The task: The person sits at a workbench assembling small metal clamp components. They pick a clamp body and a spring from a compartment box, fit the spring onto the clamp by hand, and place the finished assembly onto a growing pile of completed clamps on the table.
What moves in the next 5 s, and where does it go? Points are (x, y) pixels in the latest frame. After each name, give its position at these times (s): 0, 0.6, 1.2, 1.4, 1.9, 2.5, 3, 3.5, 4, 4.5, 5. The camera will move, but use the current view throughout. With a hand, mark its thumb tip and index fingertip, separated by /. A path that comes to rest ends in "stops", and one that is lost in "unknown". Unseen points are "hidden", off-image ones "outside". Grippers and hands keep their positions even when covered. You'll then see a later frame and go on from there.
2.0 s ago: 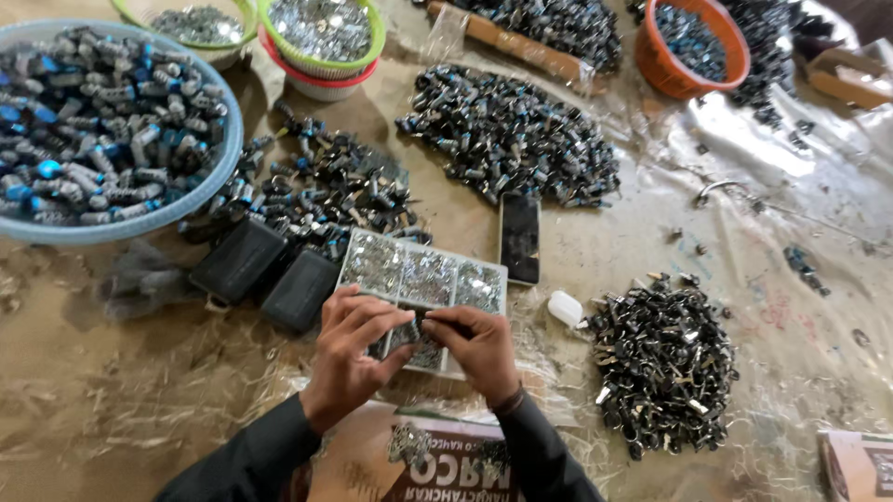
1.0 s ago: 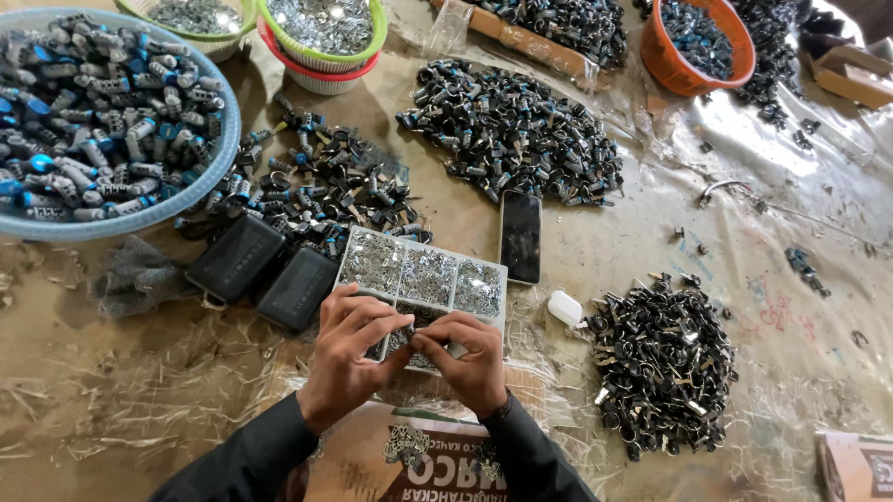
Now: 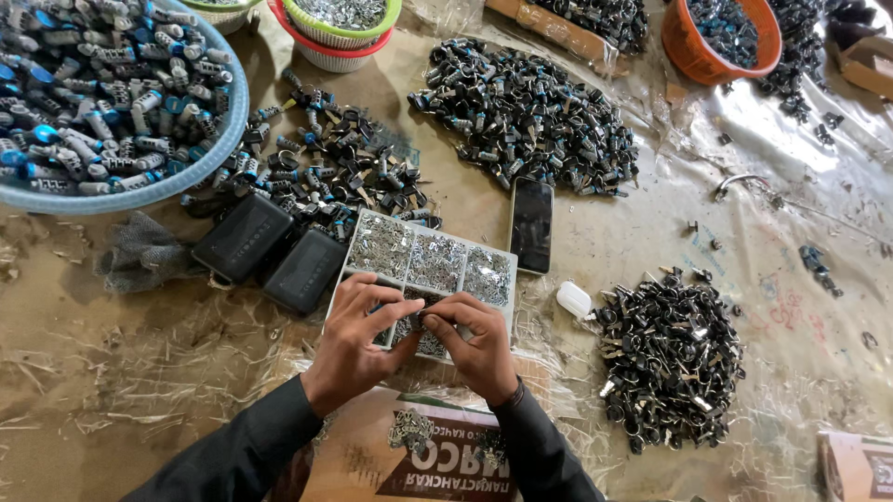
right hand: (430, 321)/(428, 316) (424, 322)/(427, 317) (433, 298)/(439, 294) (428, 300)/(428, 290) (428, 313)/(430, 309) (424, 317)/(429, 312) (428, 304)/(433, 302) (433, 307)/(435, 311) (435, 316)/(433, 311) (436, 316)/(435, 311) (426, 323)/(429, 315)

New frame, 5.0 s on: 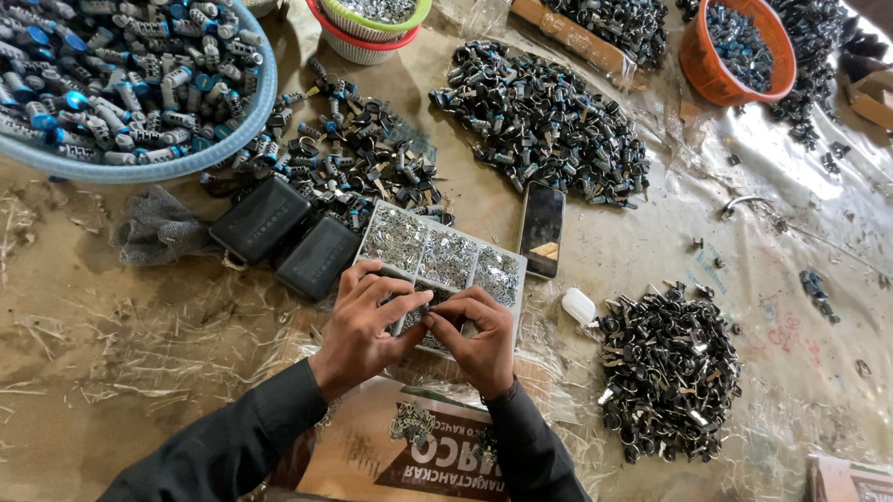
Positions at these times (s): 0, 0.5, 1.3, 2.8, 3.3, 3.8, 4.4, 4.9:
metal lock cylinder with blue cap: (423, 311) (424, 308) (420, 312) (418, 297) (366, 325) outside (395, 467) outside
black-headed keys on a ring: hidden hidden hidden (629, 367) (551, 404) (550, 412) stops
left hand: (422, 321)/(427, 293) (427, 324)/(424, 291) (419, 324)/(418, 293) (420, 310)/(418, 279) (365, 343)/(358, 302) outside/(469, 497) (396, 488)/(392, 447) outside/(447, 494)
right hand: (431, 318)/(435, 311) (472, 295)/(476, 280) (607, 327)/(624, 302) (615, 362)/(629, 361) (537, 394)/(536, 381) (530, 443)/(543, 425) outside/(471, 493) outside

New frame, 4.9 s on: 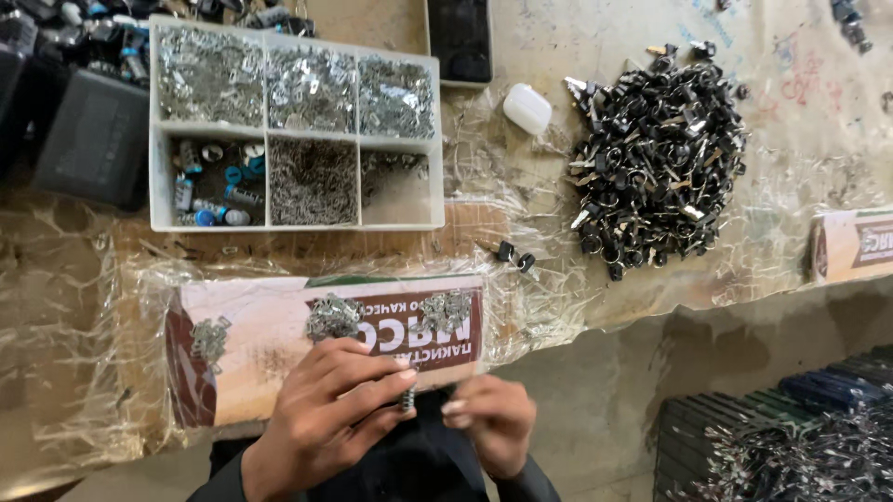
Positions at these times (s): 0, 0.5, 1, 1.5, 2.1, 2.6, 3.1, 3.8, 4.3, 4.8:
metal lock cylinder with blue cap: (407, 396) (402, 389) (404, 390) (412, 399) (204, 389) (226, 407) (265, 409) (338, 392) (332, 400) (339, 401)
left hand: (405, 412)/(405, 375) (403, 405)/(396, 370) (405, 404)/(398, 373) (408, 409)/(410, 380) (229, 402)/(177, 373) (247, 411)/(198, 388) (276, 422)/(236, 395) (342, 413)/(324, 368) (344, 422)/(322, 377) (347, 419)/(330, 383)
right hand: (447, 411)/(450, 400) (428, 377)/(438, 368) (421, 384)/(423, 376) (427, 392)/(432, 379) (309, 403)/(308, 371) (322, 401)/(326, 335) (310, 408)/(303, 355) (383, 398)/(376, 387) (392, 370)/(399, 356) (370, 396)/(370, 381)

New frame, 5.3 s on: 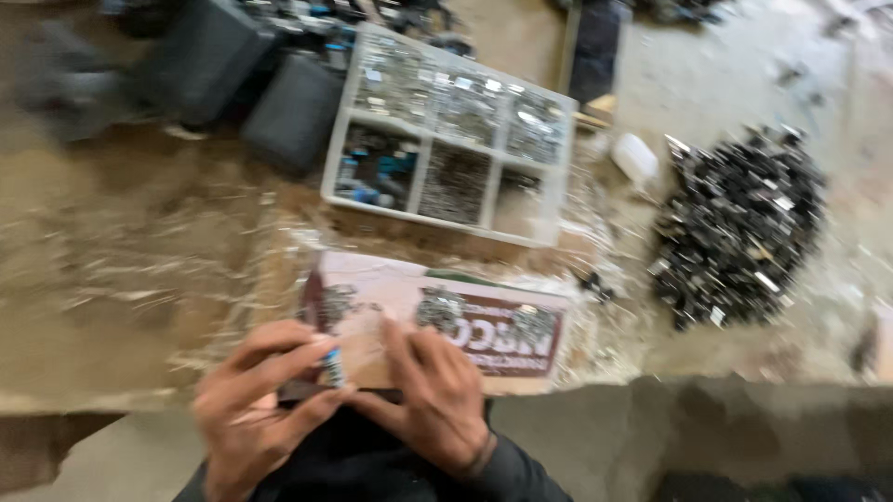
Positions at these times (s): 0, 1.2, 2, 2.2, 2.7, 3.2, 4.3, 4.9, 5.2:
metal lock cylinder with blue cap: (333, 368) (429, 400) (426, 394) (365, 342) (416, 369) (428, 372) (450, 394) (435, 394) (437, 390)
left hand: (341, 390)/(319, 344) (430, 420)/(427, 377) (422, 407)/(419, 371) (374, 364)/(355, 326) (415, 387)/(409, 348) (429, 389)/(426, 349) (450, 415)/(449, 371) (437, 416)/(434, 371) (438, 412)/(438, 366)
right hand: (354, 393)/(387, 325) (451, 403)/(454, 398) (467, 388)/(478, 375) (433, 400)/(459, 356) (427, 401)/(450, 361) (445, 402)/(448, 392) (454, 399)/(460, 391) (479, 382)/(511, 361) (447, 404)/(501, 349)

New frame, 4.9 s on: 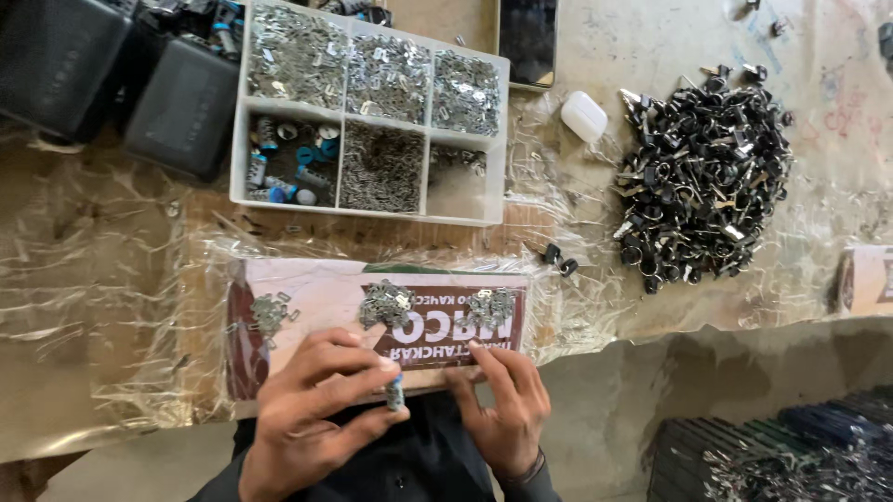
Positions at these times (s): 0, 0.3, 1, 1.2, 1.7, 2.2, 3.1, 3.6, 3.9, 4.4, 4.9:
metal lock cylinder with blue cap: (395, 392) (397, 388) (402, 389) (417, 393) (418, 388) (412, 385) (250, 396) (369, 388) (385, 391) (392, 378) (415, 370)
left hand: (401, 414)/(391, 369) (402, 410)/(394, 364) (408, 411)/(401, 367) (420, 417)/(415, 370) (416, 411)/(409, 364) (407, 404)/(405, 364) (274, 410)/(226, 375) (377, 409)/(355, 368) (391, 410)/(374, 366) (392, 394)/(385, 357) (400, 386)/(407, 365)
right hand: (451, 369)/(480, 344) (421, 394)/(469, 333) (433, 400)/(437, 382) (458, 385)/(466, 380) (425, 399)/(439, 389) (427, 380)/(441, 374) (309, 398)/(325, 310) (419, 372)/(421, 365) (413, 394)/(423, 387) (422, 381)/(437, 350) (475, 349)/(476, 312)

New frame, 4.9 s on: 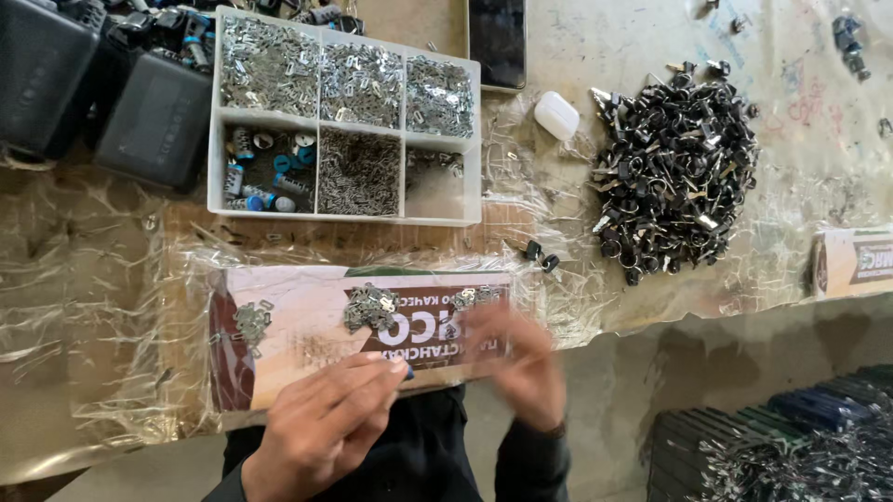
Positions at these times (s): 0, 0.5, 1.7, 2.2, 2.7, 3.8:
black-headed keys on a ring: (540, 255) (539, 325) hidden hidden hidden hidden
black-headed keys on a ring: hidden hidden hidden hidden (620, 109) (530, 256)
left hand: (389, 390)/(394, 368) (390, 377)/(393, 349) (319, 364)/(297, 358) (322, 341)/(311, 330) (315, 332)/(303, 320) (341, 349)/(330, 344)
right hand: (463, 349)/(462, 313) (530, 342)/(533, 314) (504, 148)/(500, 113) (633, 132)/(657, 109) (594, 96)/(609, 75) (516, 257)/(521, 244)

